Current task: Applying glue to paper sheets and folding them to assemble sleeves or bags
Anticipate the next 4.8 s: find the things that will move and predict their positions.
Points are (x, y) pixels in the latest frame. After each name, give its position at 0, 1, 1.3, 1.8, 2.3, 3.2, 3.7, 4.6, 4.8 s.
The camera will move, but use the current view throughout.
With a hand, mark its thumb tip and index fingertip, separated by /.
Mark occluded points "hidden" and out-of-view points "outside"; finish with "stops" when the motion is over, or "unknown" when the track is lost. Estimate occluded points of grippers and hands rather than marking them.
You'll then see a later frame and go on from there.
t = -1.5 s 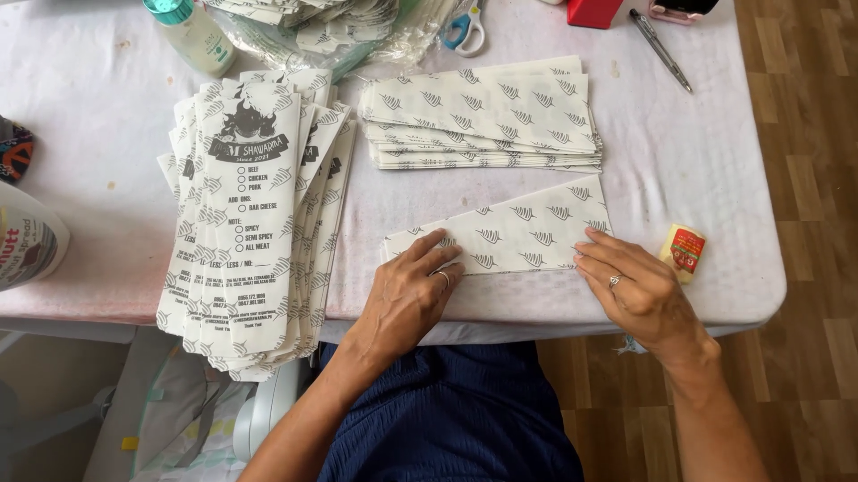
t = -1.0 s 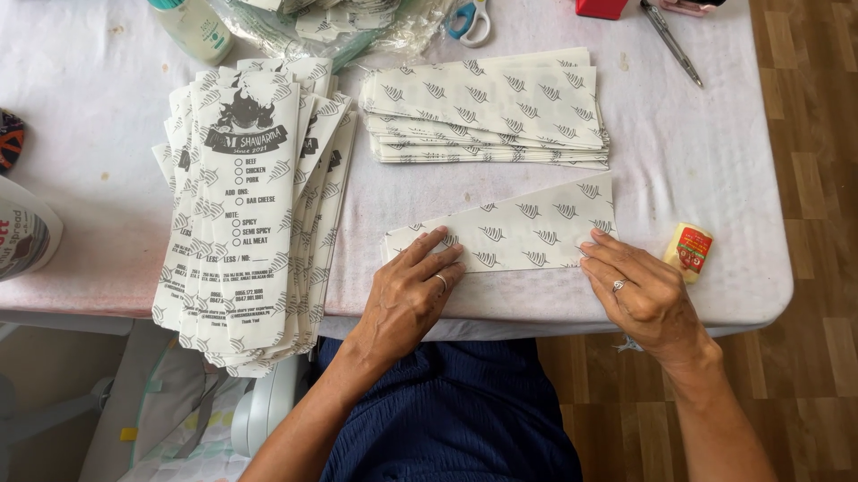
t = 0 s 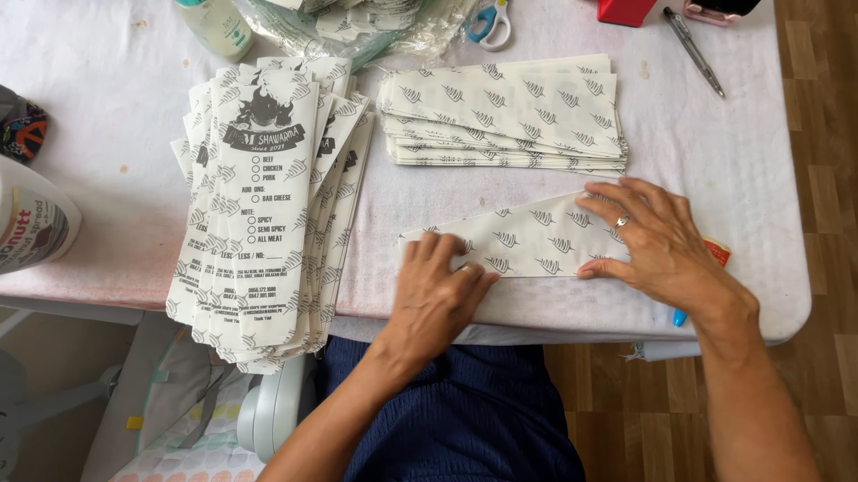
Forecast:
small glue bottle with blue nozzle: (711, 257) (711, 257) (711, 257) (711, 257) (706, 267) (702, 278) (686, 269) (697, 284) (634, 282)
printed paper sleeve: (520, 241) (530, 235) (528, 233) (524, 233) (479, 304) (258, 205) stops
printed paper sleeve: (503, 106) (503, 106) (503, 106) (503, 106) (503, 106) (519, 245) (526, 235) stops
left hand: (498, 275)/(477, 277) (487, 258)/(480, 222) (482, 264)/(470, 216) (477, 261)/(491, 224) (465, 324)/(466, 283) (469, 274)/(475, 252) (458, 229)/(452, 228) stops
right hand: (581, 278)/(579, 200) (523, 244)/(512, 198) (658, 194)/(662, 173) (581, 338)/(632, 264) (601, 171)/(598, 131) (704, 266)/(763, 236) (700, 274)/(728, 234) (700, 282)/(721, 277) (635, 281)/(652, 272)

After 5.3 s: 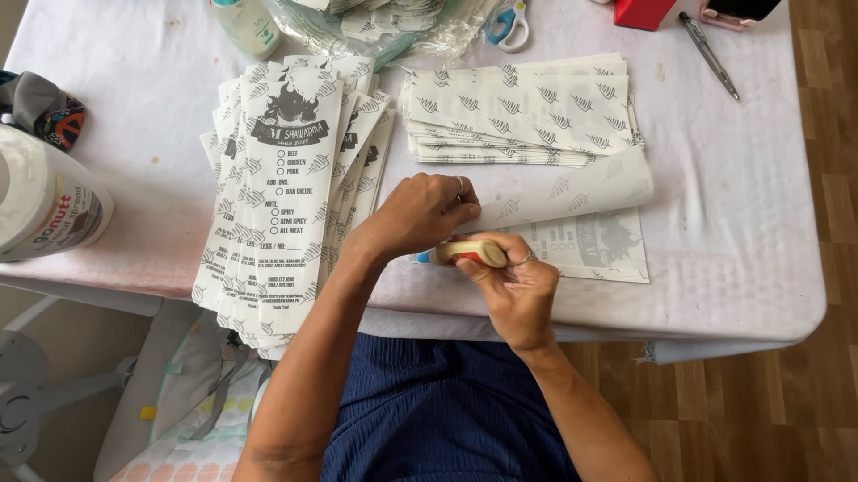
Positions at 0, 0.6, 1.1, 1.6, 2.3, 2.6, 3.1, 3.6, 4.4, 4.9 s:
small glue bottle with blue nozzle: (465, 253) (715, 265) (721, 278) stops
printed paper sleeve: (539, 225) (532, 240) (534, 237) (533, 237) (538, 240) (530, 241) (531, 240) (537, 238) (500, 294) (284, 198)
printed paper sleeve: (520, 107) (520, 107) (520, 107) (520, 107) (520, 107) (520, 107) (520, 107) (520, 107) (520, 107) (525, 176)
left hand: (470, 209)/(468, 211) (478, 263)/(479, 265) (478, 267)/(483, 262) (438, 267)/(458, 258) (464, 247)/(462, 254) (532, 249)/(539, 233) (402, 275)/(413, 207) (489, 262)/(490, 219) (490, 312)/(502, 273) (269, 210)/(243, 172)
right hand: (460, 259)/(475, 243) (706, 257)/(711, 250) (612, 277)/(608, 273) (619, 276)/(607, 274) (612, 282)/(622, 193) (611, 283)/(622, 193) (605, 275)/(632, 186) (701, 204)/(707, 186) (648, 202)/(662, 164) (608, 203)/(571, 185)

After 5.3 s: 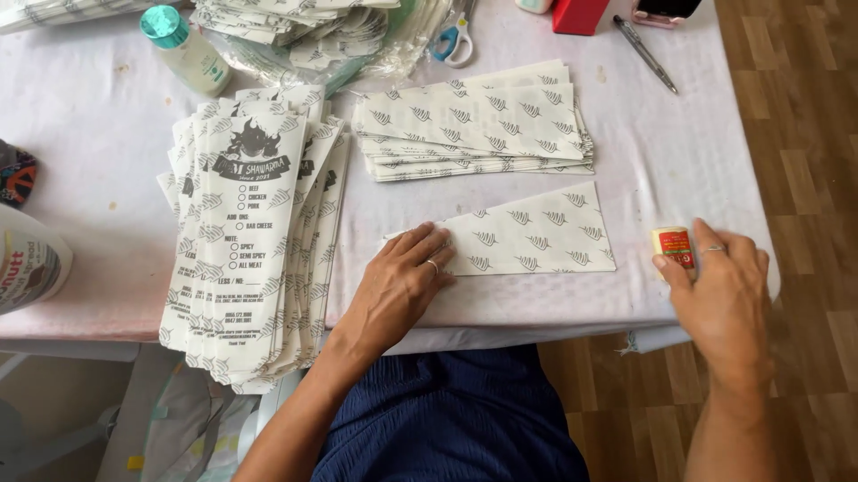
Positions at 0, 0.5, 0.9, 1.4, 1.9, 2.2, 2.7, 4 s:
small glue bottle with blue nozzle: (674, 257) (661, 258) (626, 264) (652, 269) (471, 265) (471, 254) (670, 242) hidden
left hand: (450, 273)/(453, 250) (437, 233)/(432, 230) (437, 234)/(431, 232) (436, 231)/(428, 234) (425, 215)/(427, 221) (432, 230)/(430, 230) (447, 269)/(449, 269) (446, 262)/(467, 228)
right hand: (661, 263)/(701, 222) (670, 265)/(710, 232) (632, 271)/(650, 251) (659, 272)/(685, 258) (479, 272)/(492, 260) (482, 261)/(492, 241) (661, 238)/(664, 229) (582, 274)/(589, 182)

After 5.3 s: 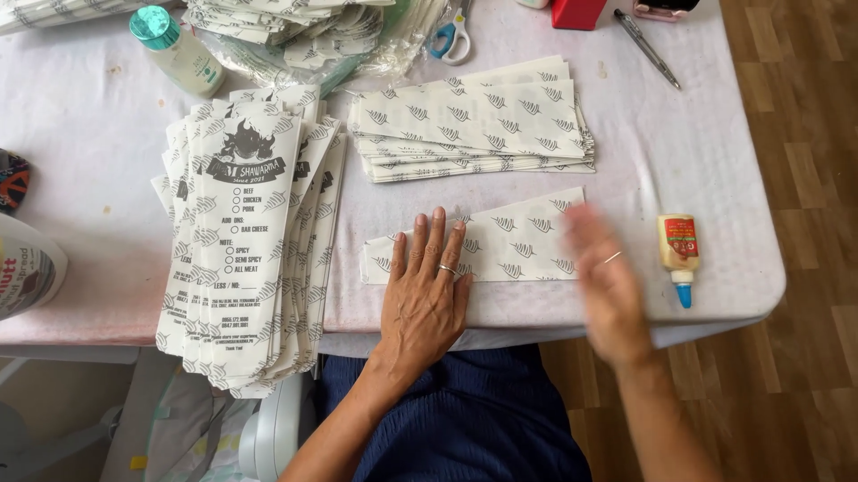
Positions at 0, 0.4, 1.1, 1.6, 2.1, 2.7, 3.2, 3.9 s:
small glue bottle with blue nozzle: (678, 252) (678, 252) (678, 252) (677, 251) (646, 275) (711, 291) (565, 285) (675, 259)
printed paper sleeve: (483, 245) (483, 290) (240, 251) (256, 249) stops
printed paper sleeve: (468, 116) (468, 116) (486, 191) (512, 254) (515, 252) (521, 250) (518, 244) (508, 258)
left hand: (467, 276)/(460, 223) (489, 329)/(497, 285) (241, 235)/(212, 201) (461, 283)/(466, 260) (452, 239)/(443, 242) (452, 239)/(444, 243) (444, 235)/(443, 235) (468, 294)/(465, 246)
right hand: (586, 258)/(585, 210) (631, 276)/(647, 233) (550, 205)/(525, 192) (663, 264)/(711, 228) (640, 283)/(672, 261) (707, 288)/(743, 293) (549, 286)/(575, 279) (681, 249)/(719, 231)

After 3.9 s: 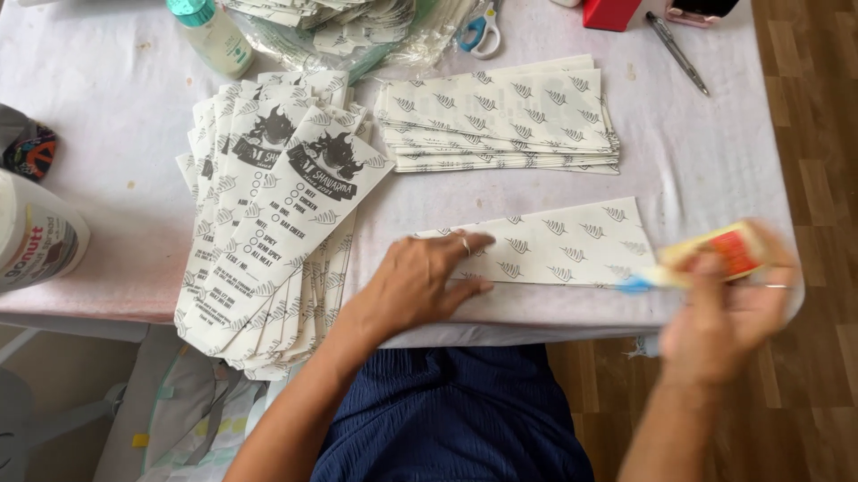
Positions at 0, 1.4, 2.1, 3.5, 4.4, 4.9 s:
small glue bottle with blue nozzle: (704, 260) (715, 256) (715, 256) (640, 282) (575, 279) (572, 271)
printed paper sleeve: (534, 249) (515, 275) (274, 202) stops
printed paper sleeve: (495, 107) (495, 107) (508, 162) (547, 247) (547, 237) (541, 244)
left hand: (489, 285)/(489, 236) (464, 316)/(505, 273) (243, 217)/(228, 196) (477, 244)/(467, 246) (470, 227)/(464, 233) (484, 242)/(469, 243)
right hand: (712, 249)/(752, 234) (666, 270)/(681, 265) (565, 181)/(545, 176) (625, 290)/(648, 279) (556, 286)/(581, 277) (565, 280)/(591, 262)

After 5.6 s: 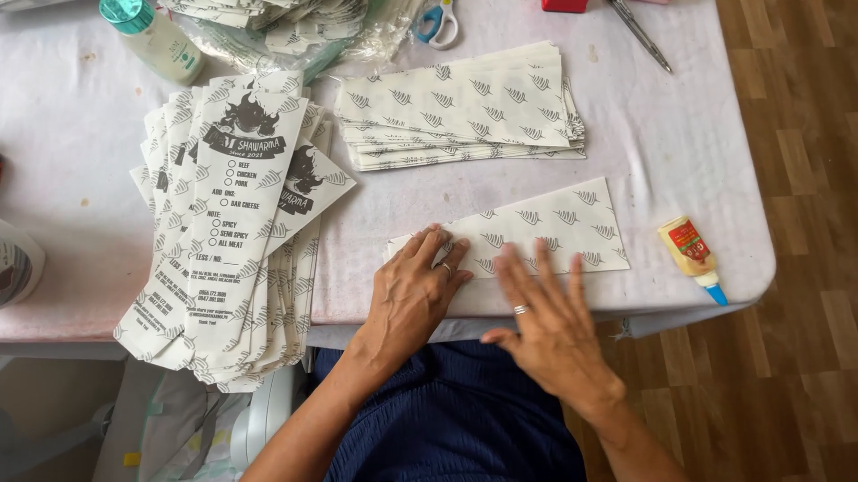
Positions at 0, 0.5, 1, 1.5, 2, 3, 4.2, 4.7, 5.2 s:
small glue bottle with blue nozzle: (690, 254) (690, 254) (690, 254) (690, 254) (722, 252) (687, 261) (688, 245) (677, 243) (677, 243)
printed paper sleeve: (512, 238) (493, 241) (287, 219) (232, 207) stops
printed paper sleeve: (453, 103) (453, 103) (451, 99) (493, 236) (511, 233) (508, 231) (500, 236) stops
left hand: (465, 272)/(463, 242) (511, 322)/(495, 250) (252, 215)/(218, 183) (440, 270)/(441, 237) (444, 256)/(451, 247) (436, 230)/(430, 231) (445, 265)/(449, 261) stops
right hand: (482, 345)/(498, 260) (616, 273)/(626, 248) (506, 159)/(492, 108) (608, 273)/(563, 236) (711, 246)/(735, 235) (682, 257)/(712, 254) (690, 227)/(721, 208) (576, 263)/(571, 260) (574, 258)/(570, 260)

